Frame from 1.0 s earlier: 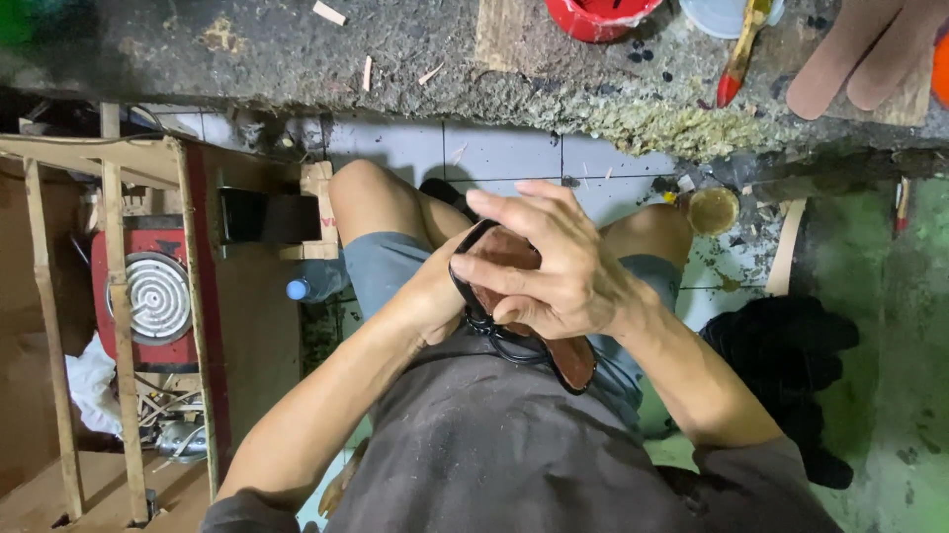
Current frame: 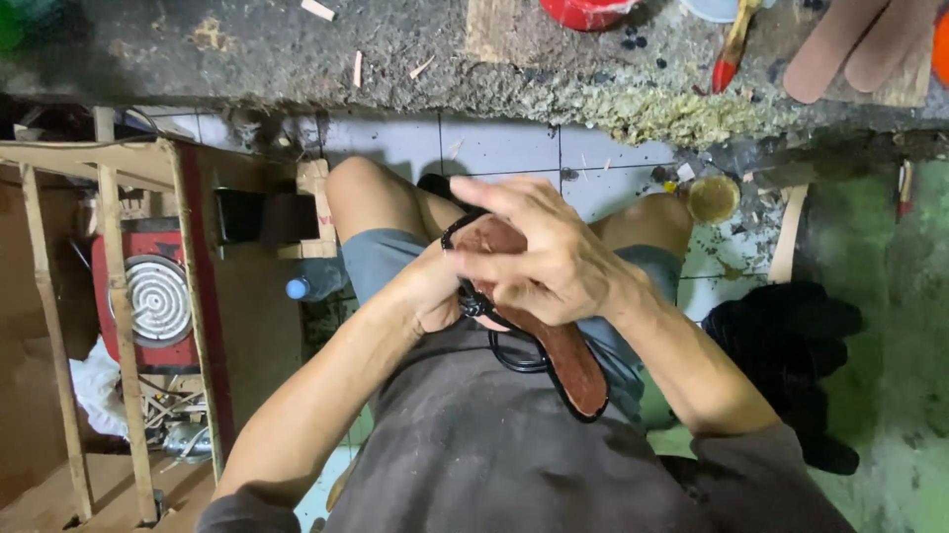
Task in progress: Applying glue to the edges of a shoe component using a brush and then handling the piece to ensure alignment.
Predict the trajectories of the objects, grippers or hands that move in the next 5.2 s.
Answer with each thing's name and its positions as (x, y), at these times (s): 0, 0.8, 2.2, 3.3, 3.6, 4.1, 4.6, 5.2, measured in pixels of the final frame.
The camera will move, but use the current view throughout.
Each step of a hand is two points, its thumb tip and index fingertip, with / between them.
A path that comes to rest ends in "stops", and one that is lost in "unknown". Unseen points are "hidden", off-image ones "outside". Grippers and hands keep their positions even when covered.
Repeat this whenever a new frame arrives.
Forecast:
brown-soled sandal with black straps: (528, 308) (496, 257) (534, 300) (480, 224) (479, 242) (486, 231) (487, 251) (441, 238)
left hand: (495, 225)/(509, 203) (483, 221)/(498, 197) (505, 235)/(522, 249) (469, 235)/(469, 229) (460, 215)/(478, 199) (466, 202)/(473, 188) (479, 201)/(493, 195) (355, 187)/(399, 186)
right hand: (502, 308)/(449, 272) (499, 315)/(461, 264) (538, 281)/(485, 285) (446, 349)/(434, 302) (498, 295)/(475, 236) (547, 292)/(590, 188) (502, 307)/(473, 252) (564, 296)/(559, 265)

